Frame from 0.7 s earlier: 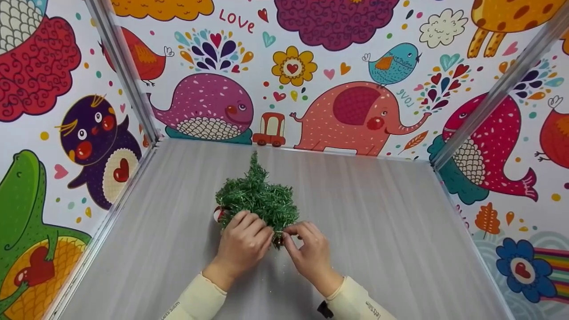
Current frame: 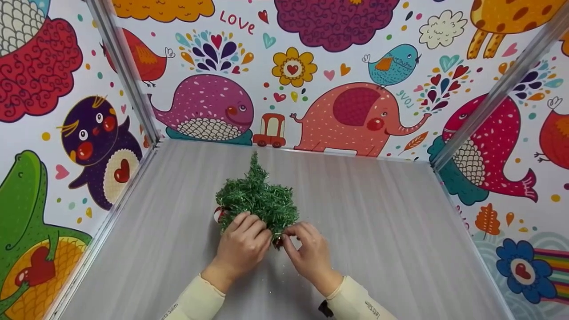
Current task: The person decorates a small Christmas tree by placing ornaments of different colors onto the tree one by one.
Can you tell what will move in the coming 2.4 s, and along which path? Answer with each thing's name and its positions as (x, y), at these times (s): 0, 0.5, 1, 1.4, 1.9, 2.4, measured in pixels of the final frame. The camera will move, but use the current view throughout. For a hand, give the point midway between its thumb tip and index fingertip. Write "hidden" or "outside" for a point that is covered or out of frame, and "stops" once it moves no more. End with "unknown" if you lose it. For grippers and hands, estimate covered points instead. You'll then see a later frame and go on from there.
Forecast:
right hand: (284, 238) (284, 235) (284, 236) (282, 238) (285, 240) (299, 240)

